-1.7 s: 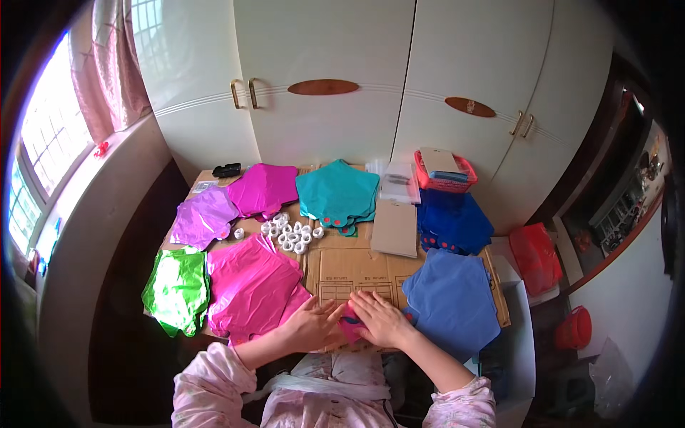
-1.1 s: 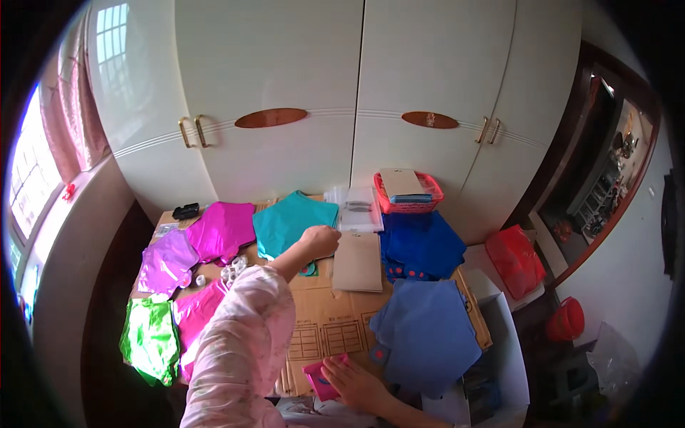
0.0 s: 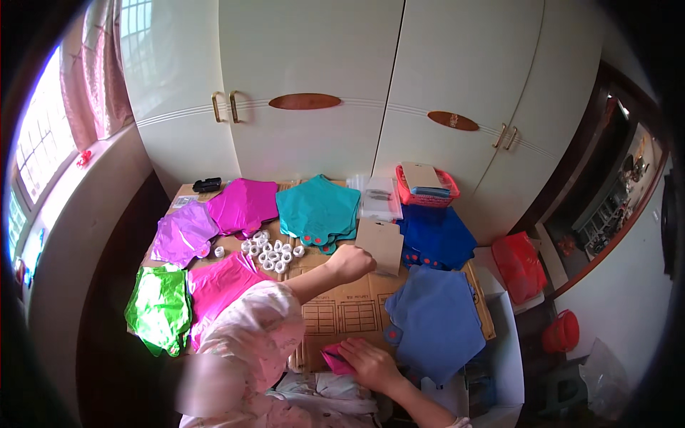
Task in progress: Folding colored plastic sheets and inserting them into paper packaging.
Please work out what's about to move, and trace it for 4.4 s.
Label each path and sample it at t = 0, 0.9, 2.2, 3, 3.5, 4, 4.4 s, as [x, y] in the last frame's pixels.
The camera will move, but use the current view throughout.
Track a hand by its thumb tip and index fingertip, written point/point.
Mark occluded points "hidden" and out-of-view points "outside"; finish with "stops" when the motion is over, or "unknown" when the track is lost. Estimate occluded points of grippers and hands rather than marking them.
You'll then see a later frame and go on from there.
folded pink foil balloon: [340, 358] [332, 333] [342, 327] [341, 335] [343, 334] [344, 341] [343, 343]
brown backing card with blue barcode strip: [380, 246] [342, 324] [341, 320] [341, 320] [340, 320] [343, 332] [343, 330]
left hand: [366, 268]/[366, 266] [316, 373]/[318, 354] [318, 353]/[334, 338] [334, 360]/[338, 349] [336, 358]/[337, 348] [333, 366]/[339, 356] [333, 367]/[342, 357]
right hand: [351, 362]/[343, 348] [332, 329]/[332, 322] [346, 325]/[334, 306] [380, 217]/[376, 204] [382, 214]/[388, 214] [388, 207]/[395, 211] [380, 190]/[382, 191]

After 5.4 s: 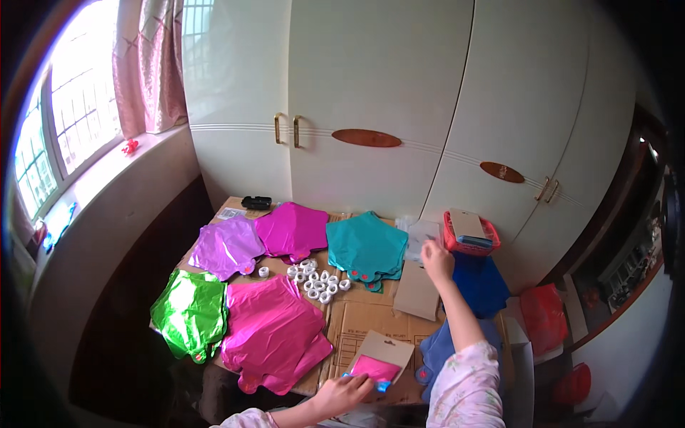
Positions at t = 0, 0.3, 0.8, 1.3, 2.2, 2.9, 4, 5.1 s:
folded pink foil balloon: [375, 370] [351, 360] [347, 377] [341, 382] [336, 382] [292, 370] [289, 351] [291, 355]
brown backing card with blue barcode strip: [380, 360] [359, 352] [353, 366] [347, 372] [343, 374] [302, 372] [315, 344] [317, 350]
clear plastic bag with printed text: [422, 241] [409, 311] [398, 337] [393, 337] [392, 343] [389, 350] stops
clear plastic bag with printed text: hidden hidden hidden hidden hidden [417, 336] [424, 245] [424, 242]
left hand: [360, 393]/[367, 382] [332, 376]/[330, 366] [330, 391]/[341, 386] [322, 399]/[333, 395] [317, 400]/[329, 394] [288, 384]/[281, 375] [280, 365]/[281, 355] [281, 366]/[272, 355]
right hand: [425, 247]/[426, 247] [400, 328]/[402, 321] [392, 352]/[389, 345] [382, 357]/[386, 352] [379, 363]/[389, 348] [410, 363]/[410, 364] [434, 254]/[445, 250] [405, 247]/[416, 245]

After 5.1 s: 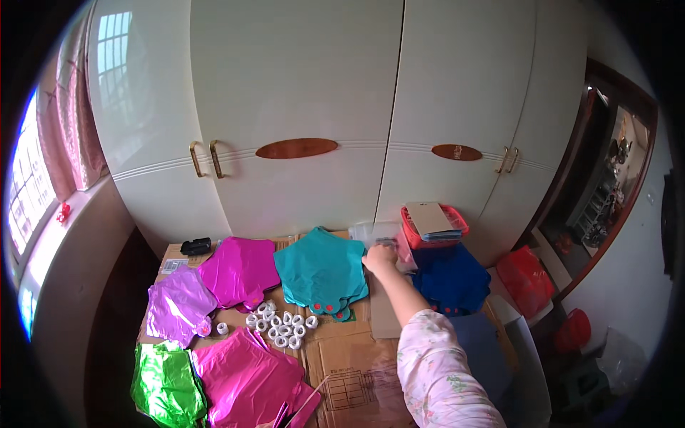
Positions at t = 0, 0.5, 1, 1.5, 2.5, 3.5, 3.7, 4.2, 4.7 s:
folded pink foil balloon: [280, 415] [274, 422] outside outside outside [353, 413] [346, 406] [373, 403] [374, 399]
brown backing card with blue barcode strip: [305, 402] [296, 410] [327, 421] outside [354, 421] [361, 401] [364, 393] [375, 394] [375, 385]
left hand: [275, 427]/[262, 422] outside outside outside outside outside outside/[361, 423] outside/[372, 422] outside/[370, 417]
right hand: [366, 256]/[377, 250] [386, 393]/[384, 377] [387, 414]/[388, 404] [386, 402]/[385, 399] [376, 413]/[367, 405] [355, 399]/[360, 401] [356, 402]/[358, 403] [391, 422]/[377, 408] [384, 418]/[378, 410]

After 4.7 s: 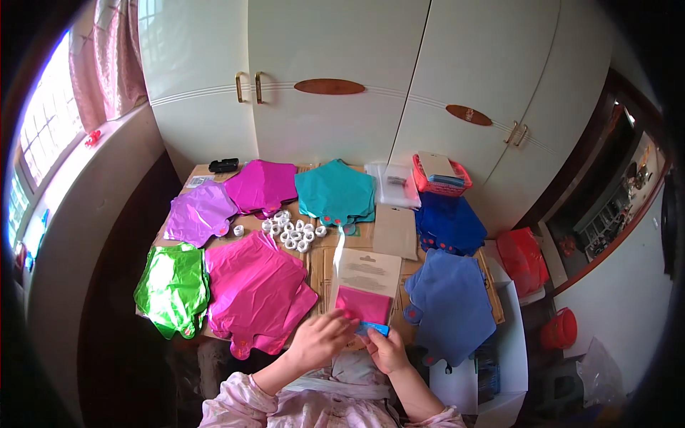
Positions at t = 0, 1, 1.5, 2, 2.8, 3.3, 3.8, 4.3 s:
folded pink foil balloon: [363, 305] [357, 316] [358, 317] [356, 317] [353, 308] [352, 310] [351, 303] [352, 300]
brown backing card with blue barcode strip: [366, 291] [359, 302] [360, 303] [359, 303] [353, 293] [352, 296] [350, 291] [353, 288]
clear plastic bag with printed text: [367, 280] [360, 289] [361, 291] [360, 292] [352, 286] [352, 288] [350, 283] [353, 281]
left hand: [345, 335]/[358, 318] [327, 329]/[328, 331] [332, 331]/[333, 333] [332, 331]/[333, 331] [329, 326]/[324, 329] [335, 330]/[332, 320] [334, 328]/[327, 323] [332, 321]/[327, 322]
right hand: [370, 331]/[365, 322] [388, 309]/[384, 306] [386, 308]/[389, 306] [386, 307]/[386, 303] [376, 331]/[376, 323] [376, 326]/[378, 321] stops

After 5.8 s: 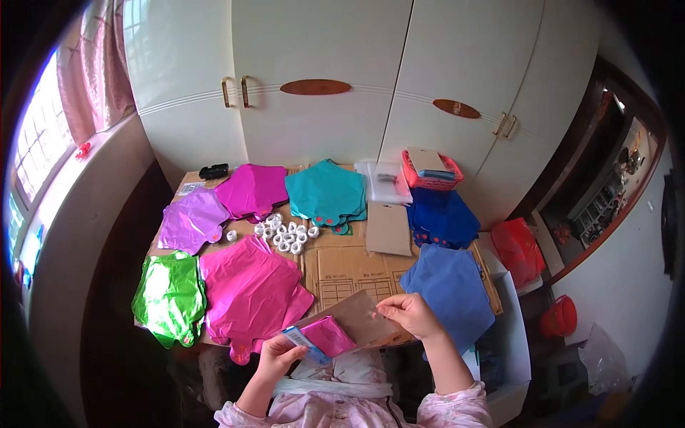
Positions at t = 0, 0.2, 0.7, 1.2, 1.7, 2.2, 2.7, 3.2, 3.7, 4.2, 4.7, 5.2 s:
folded pink foil balloon: [327, 337] [328, 341] [332, 335] [336, 333] [348, 302] stops
brown backing card with blue barcode strip: [337, 326] [336, 332] [338, 324] [340, 323] [350, 293] [344, 292] stops
clear plastic bag with printed text: [348, 323] [347, 327] [342, 323] [340, 323] [350, 295] [344, 295] stops
thin translucent straw: hidden hidden hidden hidden hidden hidden hidden hidden hidden [361, 341] [363, 334] [370, 310]
left hand: [304, 347]/[305, 343] [303, 351]/[304, 347] [308, 348]/[305, 344] [315, 355]/[309, 356] [332, 337]/[334, 318] [336, 330]/[341, 318] [347, 330]/[351, 315] [344, 328]/[345, 319] [346, 332]/[341, 319] [335, 326]/[337, 320] [336, 327]/[339, 318] [340, 333]/[340, 322]
right hand: [379, 306]/[373, 310] [380, 314]/[376, 313] [375, 315]/[376, 306] [371, 303]/[374, 292] [364, 269]/[360, 257] [370, 295]/[364, 290] [335, 250]/[334, 249] [368, 230]/[361, 229] [360, 241]/[360, 239] [374, 370]/[367, 365] [364, 362]/[359, 355] [371, 346]/[368, 332]

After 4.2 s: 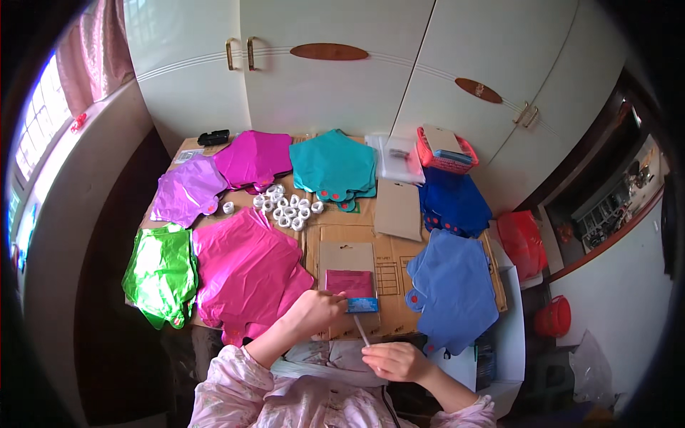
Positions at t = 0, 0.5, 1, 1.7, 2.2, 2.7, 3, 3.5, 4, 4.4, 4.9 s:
folded pink foil balloon: [349, 284] [350, 284] [348, 284] [349, 284] [347, 285] [346, 291] [345, 302] [345, 304] [349, 304] [420, 336] [505, 342]
brown backing card with blue barcode strip: [348, 276] [348, 276] [348, 276] [347, 276] [347, 277] [345, 283] [343, 294] [344, 296] [347, 293] [428, 324] [514, 342]
clear plastic bag with printed text: [348, 279] [348, 280] [348, 280] [347, 279] [346, 281] [346, 285] [343, 296] [344, 296] [347, 293] [428, 324] [514, 342]
thin translucent straw: [362, 332] [365, 323] [374, 297] [373, 276] [372, 272] hidden hidden hidden hidden hidden hidden
left hand: [335, 312]/[338, 305] [337, 314]/[340, 304] [340, 319]/[340, 309] [342, 319]/[343, 311] [367, 327]/[366, 321] [343, 331]/[345, 327] [309, 344]/[306, 334] [319, 334]/[315, 331] [330, 329]/[316, 322] [382, 340]/[388, 336] [500, 347]/[500, 346]
right hand: [374, 363]/[367, 357] [363, 352]/[359, 345] [372, 336]/[370, 321] [374, 311]/[367, 302] [382, 314]/[368, 302] [376, 332]/[368, 308] [372, 342]/[368, 318] [367, 335]/[372, 322] [368, 322]/[384, 294] [433, 358]/[423, 351] [476, 343]/[476, 339]

